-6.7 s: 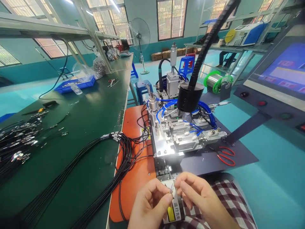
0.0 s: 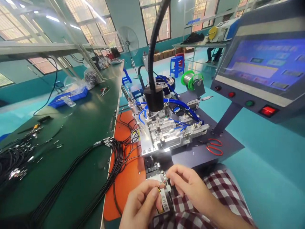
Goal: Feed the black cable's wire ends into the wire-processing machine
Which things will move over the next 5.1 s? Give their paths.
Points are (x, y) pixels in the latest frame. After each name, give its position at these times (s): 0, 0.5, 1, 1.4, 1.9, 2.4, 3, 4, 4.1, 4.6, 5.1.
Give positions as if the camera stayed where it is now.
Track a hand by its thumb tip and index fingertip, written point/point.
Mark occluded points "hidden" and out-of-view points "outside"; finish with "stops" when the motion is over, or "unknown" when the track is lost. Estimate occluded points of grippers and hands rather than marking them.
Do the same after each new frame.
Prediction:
black cable with exposed wire ends: (115, 197) (113, 193) (115, 190) (115, 193) (116, 189) (116, 190) (115, 191) (117, 189) stops
left hand: (161, 187)/(165, 188) (158, 187)/(161, 176) (159, 188)/(164, 184) (161, 187)/(160, 192) (159, 181)/(159, 189) (158, 181)/(160, 189) (160, 185)/(160, 194) (160, 183)/(161, 190) (162, 183)/(161, 191) (162, 183)/(161, 193) (163, 187)/(161, 196)
right hand: (168, 171)/(170, 182) (160, 177)/(165, 186) (159, 183)/(165, 194) (161, 189)/(166, 199) (163, 182)/(165, 186) (161, 188)/(164, 194) (162, 187)/(164, 191) (160, 188)/(165, 193) (161, 188)/(165, 193) (159, 187)/(165, 195) (158, 197)/(163, 204)

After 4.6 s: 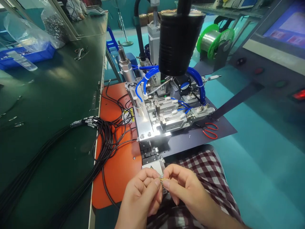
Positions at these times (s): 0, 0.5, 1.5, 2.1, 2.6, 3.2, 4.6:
left hand: (162, 173)/(160, 182) (164, 177)/(159, 185) (166, 179)/(162, 186) (168, 182)/(163, 186) (168, 181)/(163, 187) (169, 182)/(163, 189) (164, 179)/(160, 185)
right hand: (160, 179)/(165, 184) (157, 187)/(162, 193) (167, 180)/(168, 184) (170, 183)/(170, 190) (169, 175)/(170, 181) (167, 181)/(169, 185) (164, 182)/(166, 184)

